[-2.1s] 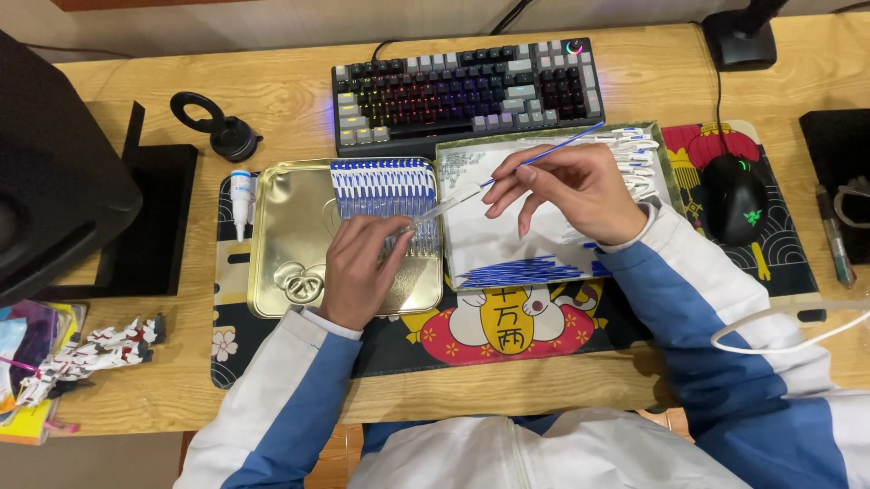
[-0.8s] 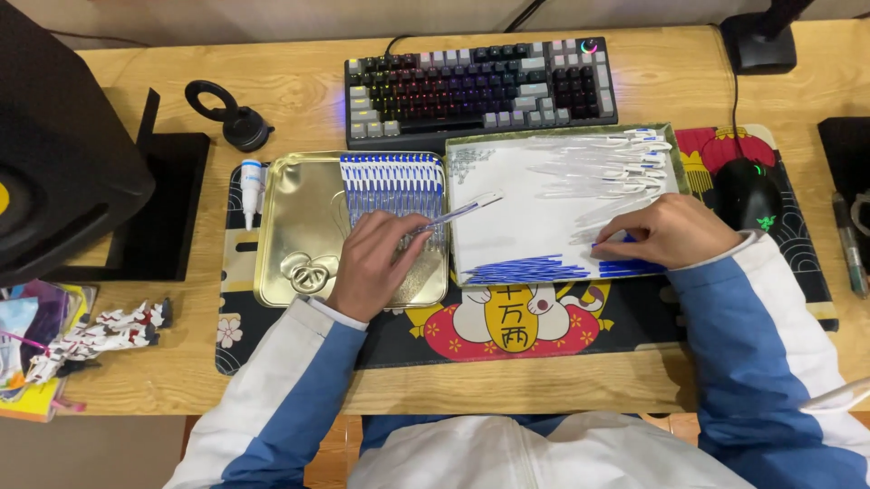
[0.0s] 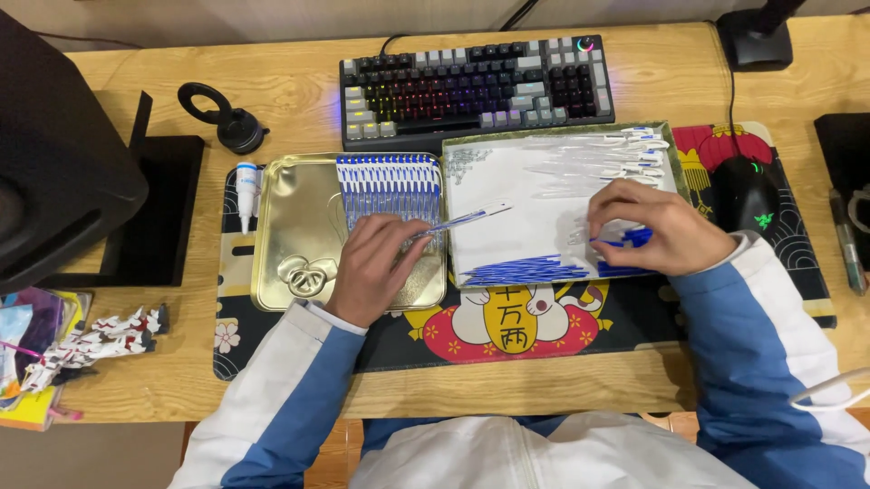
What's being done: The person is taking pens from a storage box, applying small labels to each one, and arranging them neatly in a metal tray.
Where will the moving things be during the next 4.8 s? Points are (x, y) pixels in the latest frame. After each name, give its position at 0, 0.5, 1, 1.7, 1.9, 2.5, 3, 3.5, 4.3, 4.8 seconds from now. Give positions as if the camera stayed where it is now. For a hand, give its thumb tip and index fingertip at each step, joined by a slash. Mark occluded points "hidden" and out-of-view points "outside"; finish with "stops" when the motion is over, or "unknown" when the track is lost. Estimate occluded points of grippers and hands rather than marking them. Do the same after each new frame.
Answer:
clear pen barrel with white clip: (465, 220) (478, 242) (482, 249) (487, 246) (487, 247) (485, 245) (487, 248) (488, 264) (489, 268) (497, 280)
thin blue ink refill: (455, 223) (469, 244) hidden hidden hidden hidden hidden hidden hidden hidden
blue pen plunger: (618, 243) (560, 248) (561, 255) (568, 239) (568, 238) (566, 237) (569, 242) (567, 262) (542, 274) (550, 290)
left hand: (429, 243)/(426, 228) (436, 256)/(439, 243) (443, 262)/(450, 248) (441, 261)/(448, 250) (443, 262)/(450, 250) (439, 258)/(445, 246) (440, 261)/(447, 250) (447, 268)/(455, 257) (447, 267)/(453, 258) (454, 275)/(461, 267)
right hand: (595, 252)/(592, 238) (541, 249)/(534, 243) (539, 258)/(532, 250) (549, 236)/(541, 235) (549, 235)/(542, 235) (550, 232)/(542, 234) (547, 239)/(540, 237) (537, 268)/(549, 262) (538, 276)/(512, 266) (520, 299)/(508, 270)

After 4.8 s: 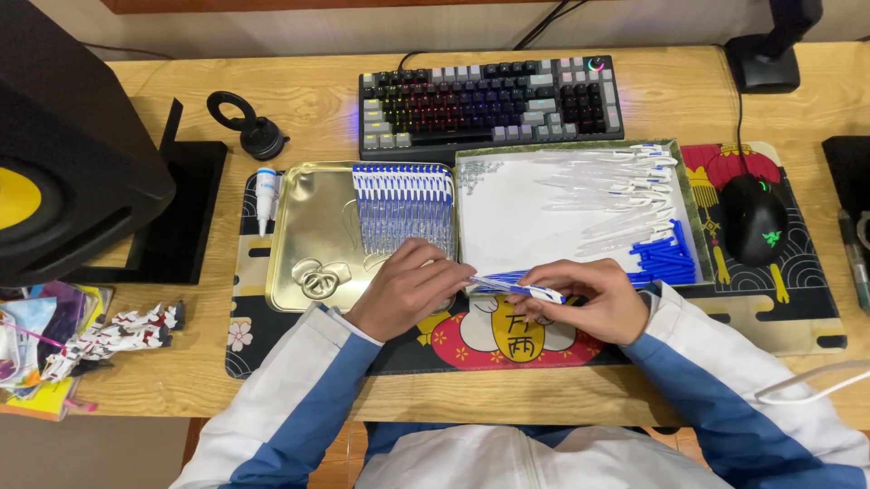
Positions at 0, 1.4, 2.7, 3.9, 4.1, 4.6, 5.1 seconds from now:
clear pen barrel with white clip: (508, 287) (341, 213) (349, 210) stops
blue pen plunger: (560, 297) (340, 177) (350, 170) (349, 168) hidden hidden hidden
left hand: (466, 281)/(473, 273) (346, 222)/(335, 198) (354, 215)/(344, 200) (367, 216)/(354, 190) (368, 216)/(353, 188) (365, 210)/(347, 179) (364, 207)/(346, 174)
right hand: (531, 306)/(520, 277) (554, 264)/(533, 221) (547, 270)/(523, 246) (604, 216)/(608, 209) (595, 231)/(599, 222) (596, 238)/(597, 226) (602, 257)/(597, 249)

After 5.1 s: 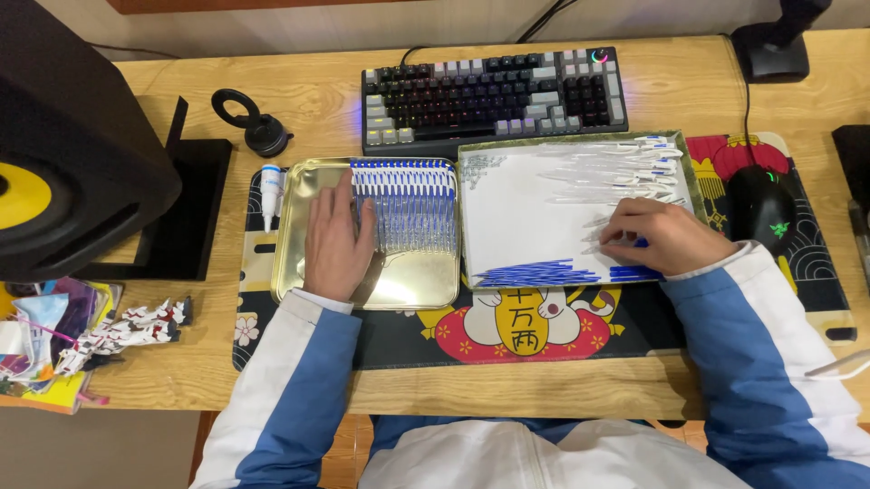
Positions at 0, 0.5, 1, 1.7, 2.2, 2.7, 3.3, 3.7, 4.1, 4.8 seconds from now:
clear pen barrel with white clip: (614, 240) (622, 225) (484, 258) (455, 208) stops
left hand: (368, 202)/(350, 170) (365, 203)/(360, 173) (470, 265)/(487, 238) (425, 237)/(439, 212) stops
right hand: (607, 251)/(602, 243) (601, 241)/(599, 220) (503, 264)/(494, 261) (520, 200)/(510, 182) (490, 241)/(477, 210) (483, 250)/(470, 217) (480, 241)/(472, 208) (499, 224)/(487, 215) (505, 219)/(491, 210) (503, 218)/(504, 213)

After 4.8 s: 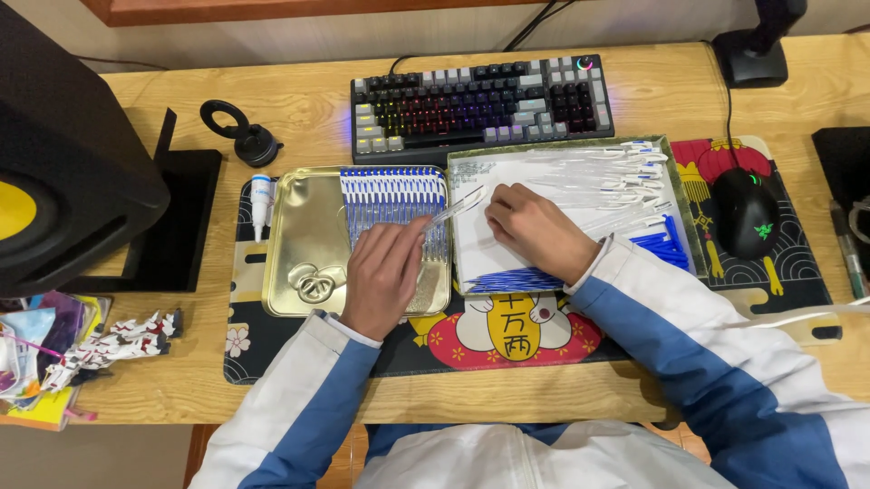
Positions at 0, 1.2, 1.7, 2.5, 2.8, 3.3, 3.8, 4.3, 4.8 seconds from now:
clear pen barrel with white clip: (449, 212) (441, 248) (436, 235) (446, 245) (439, 233) (443, 252) (405, 216) (418, 216) (430, 223)
small metal spring: hidden (459, 257) (452, 247) (454, 252) (455, 250) (454, 244) (453, 238) (479, 205) (454, 252)
left hand: (419, 242)/(430, 219) (443, 264)/(449, 247) (446, 261)/(444, 242) (450, 262)/(454, 251) (445, 254)/(447, 249) (441, 259)/(448, 251) (430, 245)/(432, 236) (435, 248)/(438, 236) (450, 257)/(449, 245)
right hand: (493, 223)/(493, 217) (473, 260)/(457, 254) (465, 254)/(454, 246) (462, 253)/(457, 248) (463, 252)/(454, 242) (462, 254)/(453, 262) (471, 239)/(465, 236) (484, 205)/(479, 205) (461, 262)/(451, 246)

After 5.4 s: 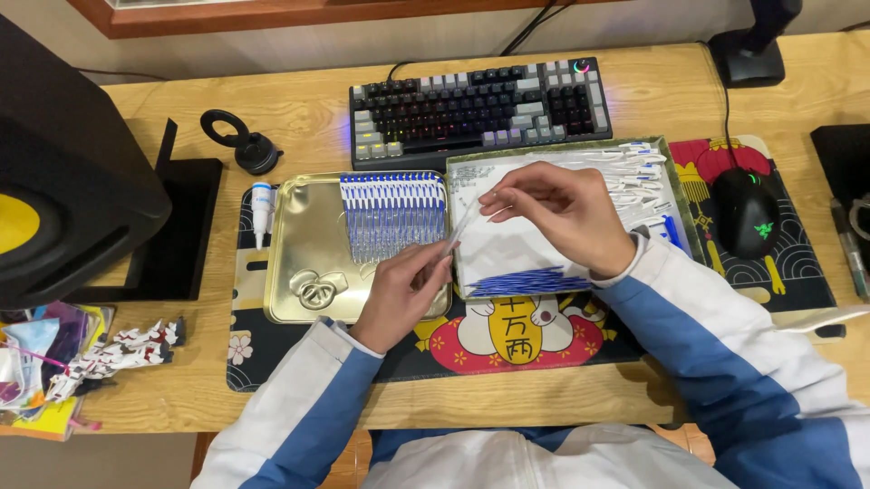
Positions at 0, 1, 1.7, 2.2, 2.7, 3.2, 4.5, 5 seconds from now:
clear pen barrel with white clip: (466, 217) (474, 240) (457, 237) (456, 234) (448, 226) (445, 223) (457, 233) (458, 235)
thin blue ink refill: hidden hidden hidden (519, 260) (529, 189) (565, 160) (451, 236) (453, 238)
left hand: (447, 266)/(457, 243) (439, 263)/(455, 239) (437, 260)/(448, 242) (436, 257)/(447, 241) (428, 250)/(441, 232) (424, 246)/(438, 225) (437, 257)/(448, 230) (439, 258)/(452, 233)
right hand: (501, 195)/(491, 192) (511, 230)/(496, 223) (519, 292)/(519, 285) (519, 278)/(522, 272) (533, 203)/(519, 200) (576, 157)/(552, 169) (639, 282)/(631, 276) (647, 275)/(641, 269)

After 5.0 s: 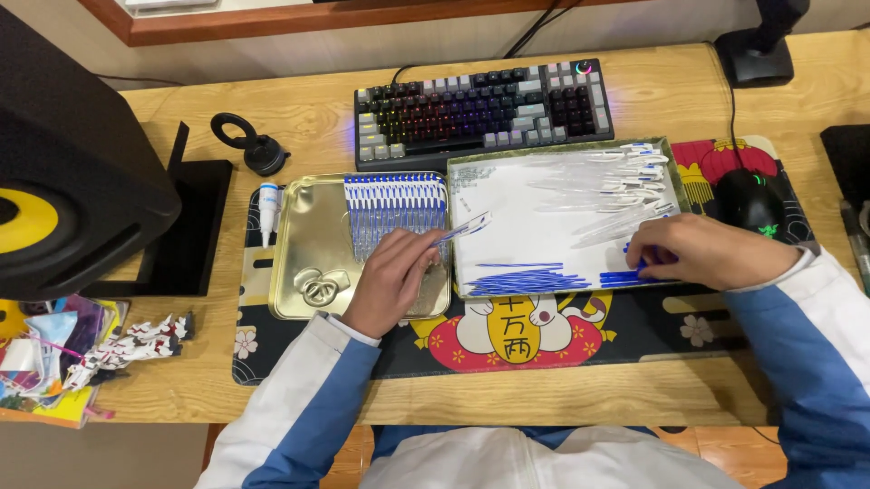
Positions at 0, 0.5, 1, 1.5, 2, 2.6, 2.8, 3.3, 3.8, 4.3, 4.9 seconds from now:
clear pen barrel with white clip: (453, 234) (453, 233) (458, 244) (465, 244) (462, 249) (464, 257) (467, 252) (467, 249) (464, 247) (465, 263) (460, 251)
blue pen plunger: (642, 265) (643, 261) (598, 238) (535, 217) (530, 232) (523, 243) (524, 230) (525, 230) (523, 233) (513, 260) (509, 239)
left hand: (434, 255)/(446, 232) (434, 255)/(446, 233) (433, 265)/(454, 239) (426, 263)/(452, 241) (427, 264)/(455, 243) (435, 267)/(459, 251) (438, 267)/(462, 248) (440, 267)/(457, 244) (435, 261)/(451, 240) (440, 266)/(457, 248) (435, 262)/(449, 241)
right hand: (645, 275)/(639, 270) (648, 275)/(651, 270) (584, 253)/(574, 239) (519, 226)/(510, 225) (515, 239)/(500, 243) (521, 249)/(487, 244) (520, 239)/(490, 233) (511, 237)/(485, 227) (512, 242)/(497, 247) (519, 256)/(459, 258) (527, 239)/(497, 245)

